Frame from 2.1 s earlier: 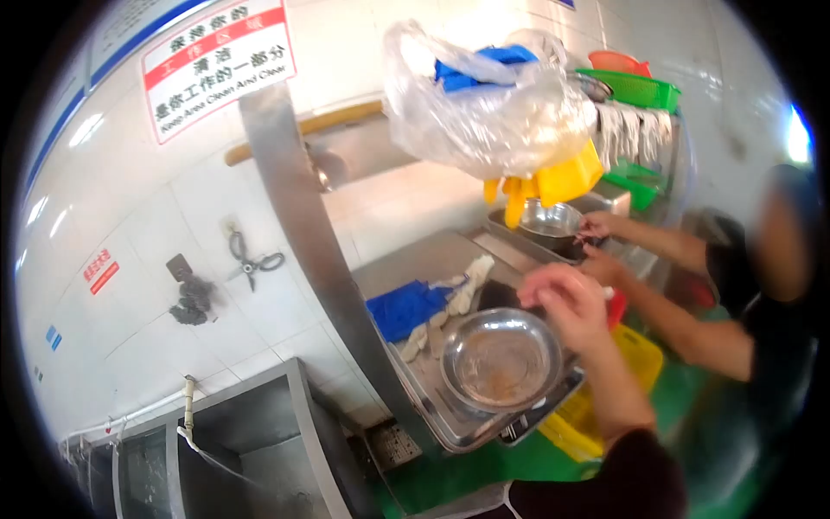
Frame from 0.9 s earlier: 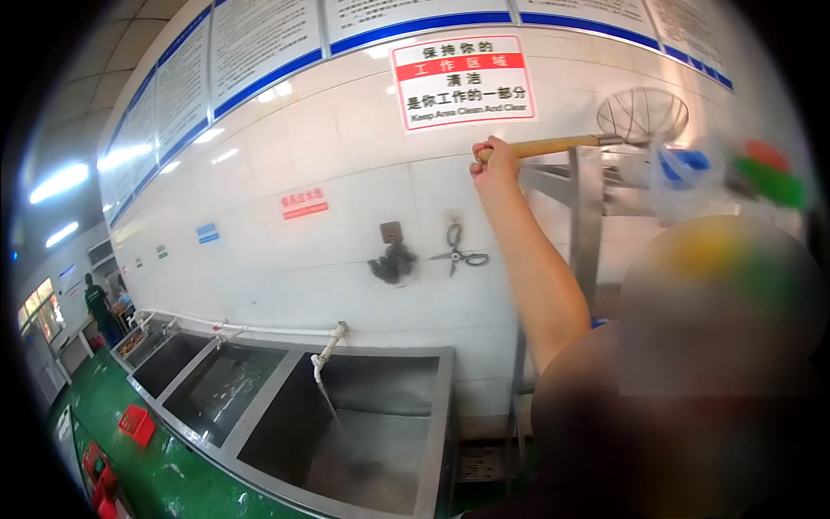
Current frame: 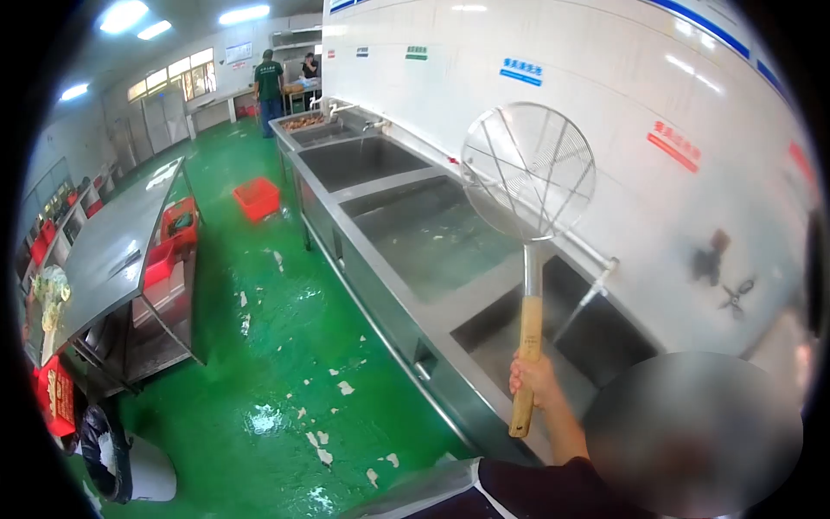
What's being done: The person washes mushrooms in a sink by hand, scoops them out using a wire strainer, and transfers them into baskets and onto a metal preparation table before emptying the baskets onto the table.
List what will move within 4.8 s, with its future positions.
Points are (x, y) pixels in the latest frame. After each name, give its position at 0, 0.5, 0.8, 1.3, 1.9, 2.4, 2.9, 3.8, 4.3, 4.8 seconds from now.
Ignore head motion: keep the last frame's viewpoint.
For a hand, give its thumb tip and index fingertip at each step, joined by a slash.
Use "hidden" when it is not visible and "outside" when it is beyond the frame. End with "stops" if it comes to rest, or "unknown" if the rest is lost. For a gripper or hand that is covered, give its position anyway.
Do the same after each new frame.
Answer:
wire strainer with wooden handle: (533, 257) (357, 173) (303, 177) (304, 119) (297, 105) (306, 101) (324, 102) (319, 123) (312, 134) (311, 133)
left hand: (298, 510)/(296, 509) (243, 410)/(242, 410) (234, 409)/(238, 412) (192, 260)/(194, 263) (214, 220)/(215, 223) (235, 157)/(235, 159) (269, 117)/(271, 118) (295, 125)/(291, 129) (301, 125)/(299, 131) (314, 123)/(314, 124)
right hand: (518, 361)/(519, 357) (343, 225)/(346, 221) (293, 207)/(297, 205) (285, 145)/(290, 142) (281, 121)/(285, 120) (287, 113)/(292, 112) (304, 109)/(307, 108) (304, 106)/(307, 108) (305, 122)/(305, 123) (305, 116)/(304, 119)

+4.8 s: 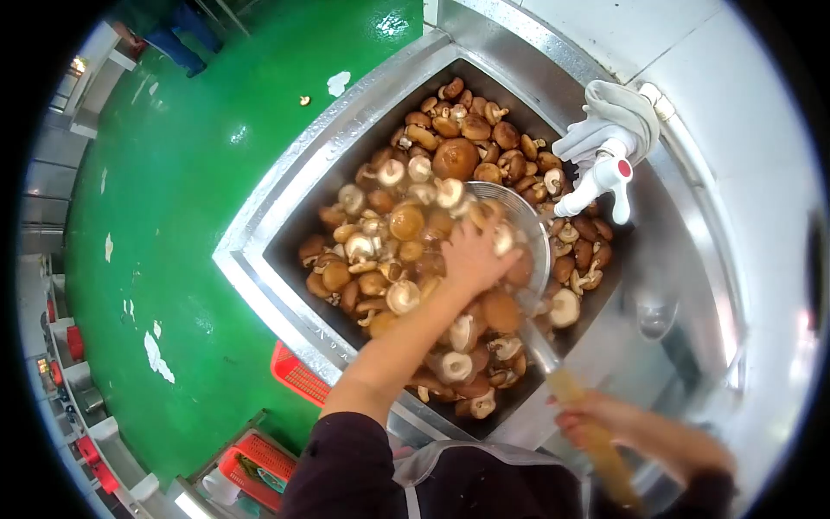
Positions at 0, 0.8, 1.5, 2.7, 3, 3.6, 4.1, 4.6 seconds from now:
wire strainer with wooden handle: (534, 340) (508, 343) (523, 344) (551, 382) (537, 425) (478, 462) outside outside
white tap handle with red dot: (622, 173) (625, 144) (596, 129) stops
small scoop of brown mushrooms: hidden hidden hidden hidden (443, 246) (435, 261) (359, 337) (308, 437)
left hand: (518, 252)/(492, 214) (665, 203)/(642, 191) (495, 350)/(503, 352) (520, 320)/(522, 337) (512, 358)/(518, 366) (485, 393)/(481, 401) outside outside
right hand: (564, 407)/(552, 407) (531, 428)/(525, 417) (534, 462)/(539, 449) (604, 476)/(593, 451) outside/(568, 503) outside outside outside

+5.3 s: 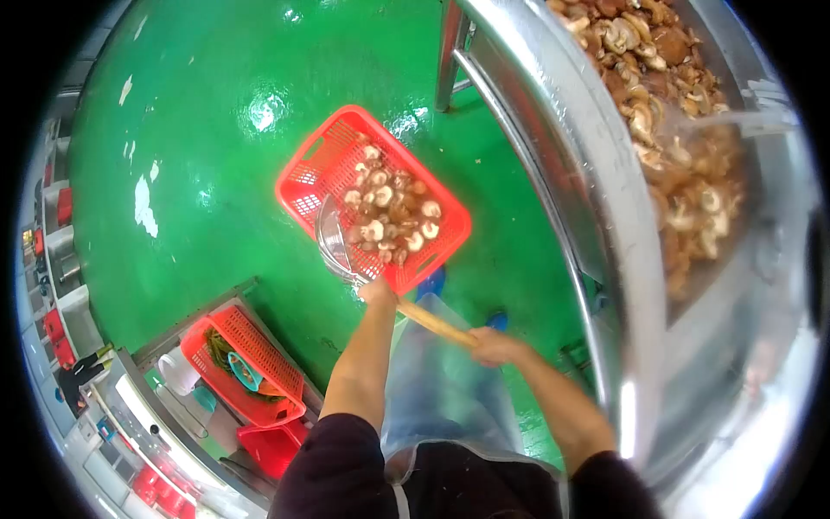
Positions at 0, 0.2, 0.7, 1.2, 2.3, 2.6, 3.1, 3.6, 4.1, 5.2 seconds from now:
wire strainer with wooden handle: (389, 298) (382, 316) (359, 336) hidden (708, 109) (689, 124) (699, 132) (736, 245) (743, 347) (408, 347)
heaped scoop of brown mushrooms: hidden hidden hidden hidden hidden hidden (638, 78) (670, 107) (696, 153) (331, 250)
left hand: (380, 272)/(374, 278) (381, 283)/(368, 283) (369, 293)/(369, 288) unknown
right hand: (472, 358)/(469, 350) (477, 394)/(468, 370) unknown

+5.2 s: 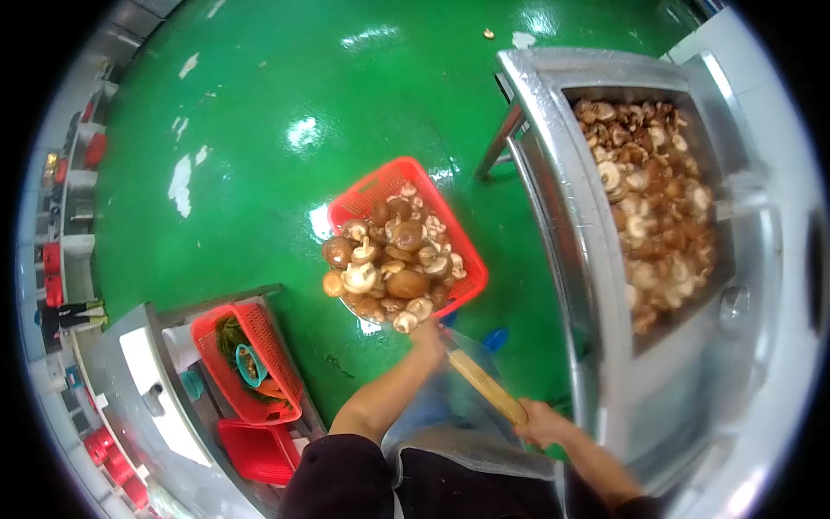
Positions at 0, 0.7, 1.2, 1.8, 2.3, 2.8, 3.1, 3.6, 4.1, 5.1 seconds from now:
wire strainer with wooden handle: (444, 343) (415, 297) (484, 321) (710, 329) (778, 314) (711, 254) (680, 249) (681, 235) (627, 281) (661, 277)
heaped scoop of brown mushrooms: (385, 265) (424, 228) stops
left hand: (433, 315)/(433, 318) (417, 283)/(412, 283) (473, 283)/(476, 298) (751, 312)/(746, 309) (785, 292)/(782, 304) (686, 203)/(684, 193) (629, 114)/(621, 100) (612, 111)/(597, 122) (715, 232)/(723, 230) (671, 247)/(669, 253)
right hand: (511, 429)/(512, 412) (490, 354)/(478, 360) (581, 441)/(590, 419) (655, 450)/(662, 445) unknown

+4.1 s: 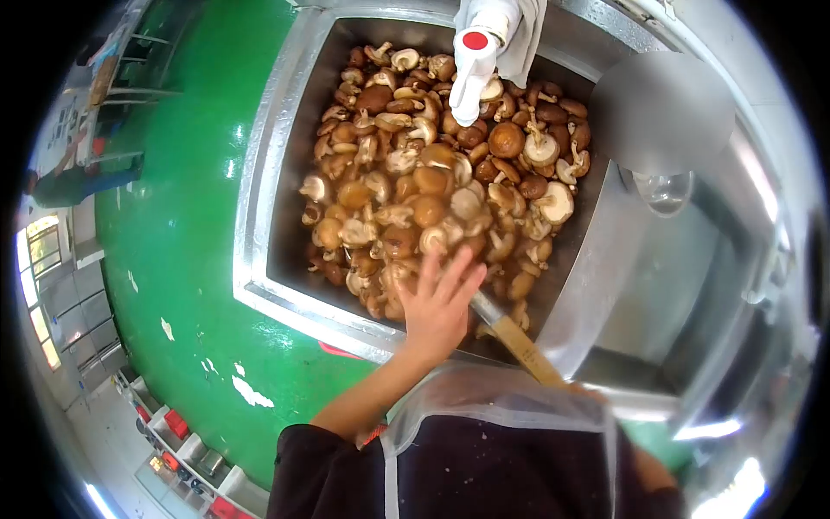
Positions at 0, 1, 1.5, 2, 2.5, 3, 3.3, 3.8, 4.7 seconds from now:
wire strainer with wooden handle: (482, 305) (482, 317) (487, 390) (452, 464) (417, 436) (388, 385) (386, 404) (398, 443) (533, 354)
heaped scoop of brown mushrooms: (409, 214) (422, 206) (405, 231) (327, 354) (362, 397) (364, 337) (369, 328) stops
left hand: (460, 291)/(475, 267) (474, 274)/(476, 283) (471, 339)/(478, 354) (417, 435)/(424, 443) (394, 410)/(404, 408) (383, 370)/(387, 371) (380, 389)/(387, 389) (383, 428)/(389, 429) (550, 347)/(545, 352)
right hand: (563, 401)/(571, 393) (543, 419)/(551, 410) (564, 484)/(571, 472) (573, 500)/(579, 487) (492, 474)/(495, 459) (424, 401)/(430, 399) (432, 423)/(438, 420) (478, 468)/(480, 454) (587, 449)/(600, 434)

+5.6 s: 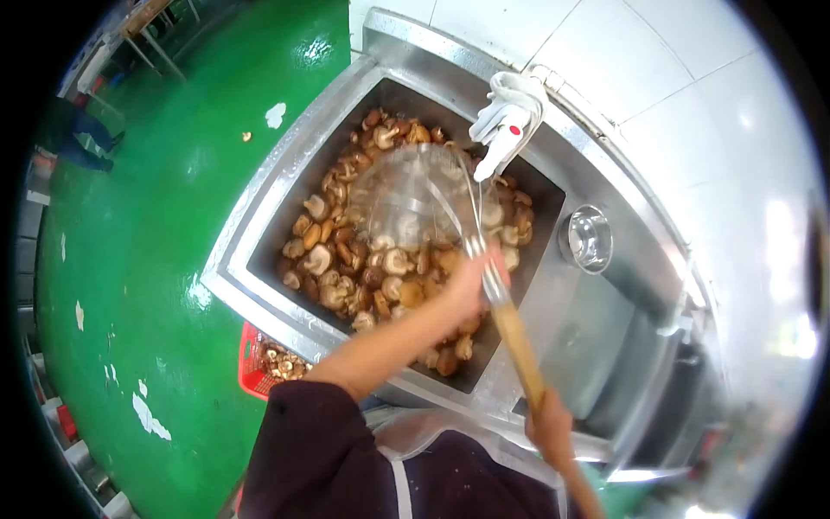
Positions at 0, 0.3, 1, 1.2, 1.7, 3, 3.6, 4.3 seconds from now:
wire strainer with wooden handle: (485, 269) (522, 292) (456, 296) (436, 275) (465, 337) (405, 511) (322, 443) (340, 442)
heaped scoop of brown mushrooms: hidden hidden (394, 254) (394, 233) (400, 243) (292, 377) (305, 401) (304, 368)
left hand: (498, 250)/(498, 259) (531, 273)/(530, 279) (458, 285)/(456, 291) (430, 257)/(435, 264) (460, 303)/(461, 311) (381, 474)/(386, 478) (326, 425)/(328, 427) (339, 430)/(343, 433)
right hand: (534, 411)/(542, 390) (535, 432)/(542, 412) (530, 378)/(507, 379) (504, 354)/(479, 358) (554, 439)/(531, 431) outside (355, 463)/(346, 469) (401, 468)/(395, 458)

